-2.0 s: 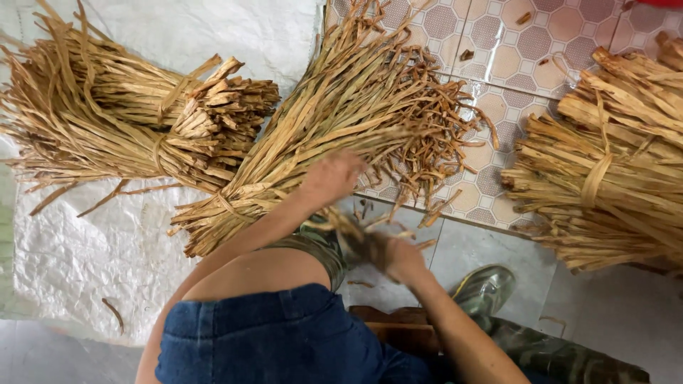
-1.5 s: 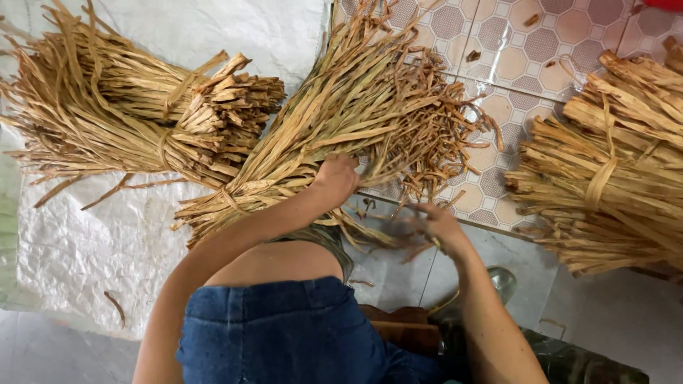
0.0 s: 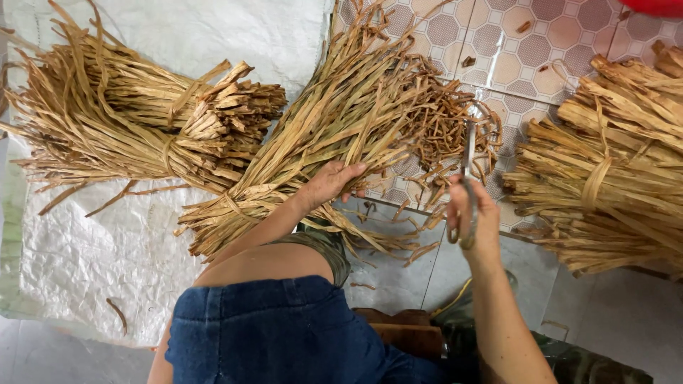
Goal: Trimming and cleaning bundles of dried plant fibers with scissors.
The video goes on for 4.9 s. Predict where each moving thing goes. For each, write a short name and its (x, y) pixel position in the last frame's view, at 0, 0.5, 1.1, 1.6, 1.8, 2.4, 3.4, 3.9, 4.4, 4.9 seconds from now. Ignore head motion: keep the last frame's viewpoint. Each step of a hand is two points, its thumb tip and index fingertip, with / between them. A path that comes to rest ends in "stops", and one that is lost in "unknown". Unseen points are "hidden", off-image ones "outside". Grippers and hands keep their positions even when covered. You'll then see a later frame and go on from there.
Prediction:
metal scissors: (466, 181) (456, 200) (455, 190) (451, 192) (453, 190) (449, 195) (482, 179) (352, 257) (354, 258) (365, 252)
left hand: (365, 164)/(369, 180) (377, 170)/(380, 185) (384, 193)/(388, 189) (383, 197)/(388, 194) (383, 195)/(387, 194) (364, 165)/(366, 180) (367, 229)/(369, 201) (355, 156)/(342, 121) (345, 177)/(359, 160) (369, 187)/(371, 183)
right hand: (447, 190)/(446, 185) (443, 207)/(443, 183) (439, 203)/(440, 191) (437, 203)/(437, 189) (439, 199)/(440, 189) (443, 198)/(436, 193) (455, 183)/(458, 179) (353, 256)/(355, 250) (355, 260)/(357, 249) (364, 249)/(362, 242)

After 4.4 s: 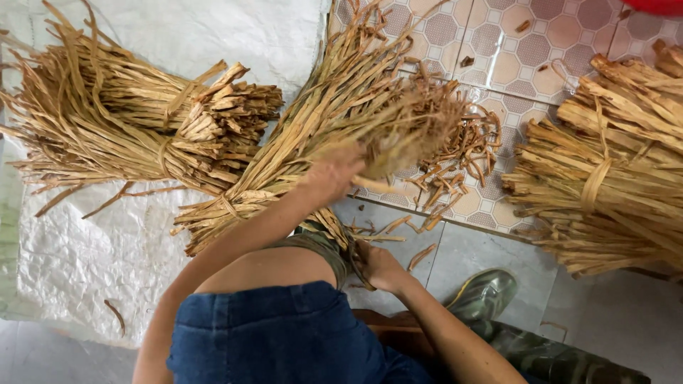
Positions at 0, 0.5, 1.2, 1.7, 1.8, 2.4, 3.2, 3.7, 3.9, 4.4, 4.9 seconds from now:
metal scissors: (355, 259) (367, 253) (448, 207) (410, 203) (407, 201) (434, 191) (481, 182) (446, 192) (467, 186) (446, 197) (464, 201)
tied bundle of dried fibers with fanned, ragged ends: (299, 157) (299, 158) (298, 165) (297, 164) (296, 163) (296, 164) (295, 169) stops
left hand: (345, 178)/(360, 160) (370, 189)/(372, 184) (351, 156)/(356, 167) (355, 163)/(356, 170) (353, 162)/(354, 168) (352, 164)/(353, 168) (360, 184)/(353, 190) (370, 193)/(360, 198) (370, 192)/(359, 197) (372, 196)/(362, 200) (371, 198)/(363, 201)
right hand: (357, 261)/(358, 249) (366, 250)/(364, 243) (432, 223)/(435, 201) (395, 215)/(401, 194) (393, 218)/(399, 199) (420, 205)/(418, 193) (457, 193)/(459, 180) (427, 204)/(435, 187) (443, 202)/(450, 184) (427, 208)/(437, 194) (449, 214)/(449, 198)

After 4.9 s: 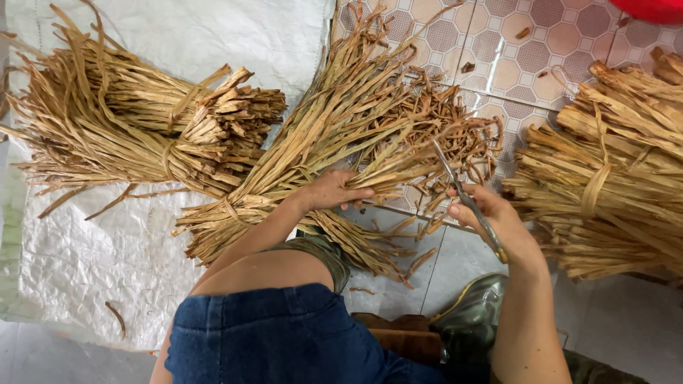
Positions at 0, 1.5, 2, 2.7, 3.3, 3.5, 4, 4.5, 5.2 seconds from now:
metal scissors: (465, 198) (366, 257) (367, 255) (441, 186) (450, 189) (449, 186) (477, 178) (459, 196) (495, 169)
left hand: (373, 194)/(365, 198) (341, 180)/(337, 155) (349, 202)/(347, 189) (363, 156)/(375, 165) (373, 174)/(377, 194) (372, 174)/(376, 195) (368, 172)/(373, 194) (368, 178)/(362, 195) (372, 186)/(346, 203)
right hand: (450, 210)/(450, 195) (363, 260)/(366, 242) (364, 253)/(368, 246) (426, 195)/(435, 175) (432, 204)/(448, 169) (432, 203)/(449, 171) (456, 188)/(462, 173) (448, 214)/(451, 182) (469, 181)/(471, 174)

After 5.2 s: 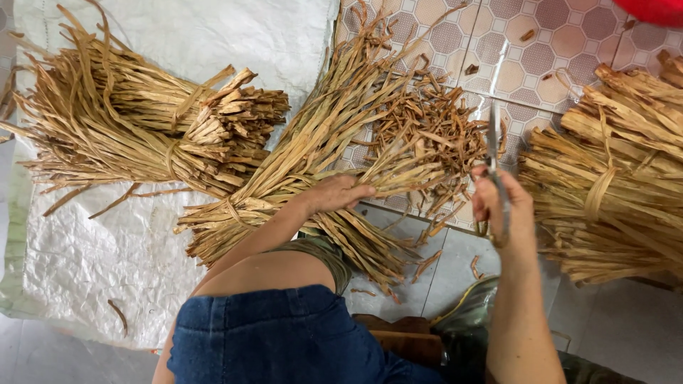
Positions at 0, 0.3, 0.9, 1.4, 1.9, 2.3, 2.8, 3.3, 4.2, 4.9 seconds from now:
metal scissors: (494, 173) (490, 187) (448, 195) (377, 203) (363, 245) (363, 238) (383, 219) (421, 193) (443, 181) (441, 178)
left hand: (373, 190)/(348, 207) (366, 176)/(357, 197) (368, 178)/(377, 190) (362, 213)/(369, 196) (346, 167)/(331, 119) (338, 161)/(338, 154) (371, 168)/(368, 169) (350, 136)/(356, 150) (362, 157)/(369, 165) (370, 172)/(365, 184)
right hand: (469, 185)/(470, 178) (479, 195)/(476, 187) (433, 203)/(431, 203) (380, 221)/(383, 201) (363, 250)/(368, 221) (366, 247)/(366, 220) (380, 229)/(377, 216) (407, 201)/(414, 182) (429, 186)/(432, 170) (427, 187)/(431, 171)

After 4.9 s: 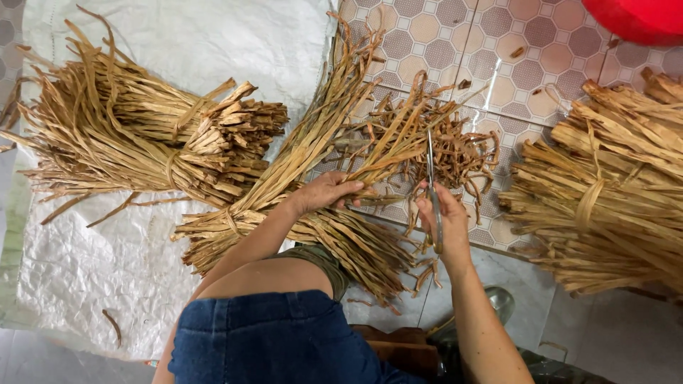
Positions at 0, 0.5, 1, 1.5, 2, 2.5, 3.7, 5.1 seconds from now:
metal scissors: (432, 190) (452, 185) (454, 184) (409, 206) (476, 179) (475, 186) (437, 196) (352, 245)
left hand: (363, 184)/(358, 196) (363, 190)/(361, 199) (362, 205)/(359, 210) (366, 193)/(360, 204) (358, 192)/(359, 198) (350, 196)/(356, 199) (368, 215)/(362, 202) (352, 182)/(347, 180)
right hand: (418, 199)/(422, 184) (438, 193)/(447, 173) (438, 197)/(445, 180) (395, 230)/(406, 192) (467, 187)/(459, 179) (461, 190)/(453, 189) (417, 183)/(431, 167) (353, 252)/(354, 236)

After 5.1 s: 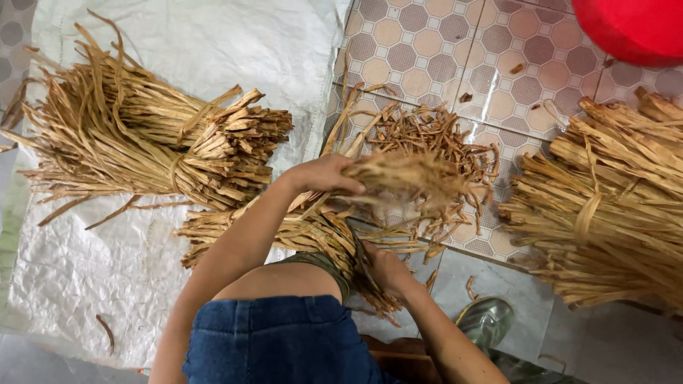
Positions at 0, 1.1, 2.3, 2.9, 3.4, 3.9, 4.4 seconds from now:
metal scissors: (361, 254) (415, 195) (429, 188) (446, 191) (457, 188) (452, 198) (473, 189)
tied bundle of dried fibers with fanned, ragged ends: (299, 213) (308, 218) (305, 219) (304, 220) (303, 224) stops
left hand: (363, 191)/(358, 189) (357, 164)/(351, 171) (346, 166)/(335, 194) (342, 173)/(339, 182) (352, 186)/(336, 211) (350, 189)/(348, 194) (354, 195)/(341, 192)
right hand: (362, 260)/(363, 244) (405, 211)/(407, 187) (419, 201)/(413, 185) (438, 206)/(436, 183) (439, 200)/(440, 186) (442, 211)/(441, 184) (454, 197)/(453, 190)

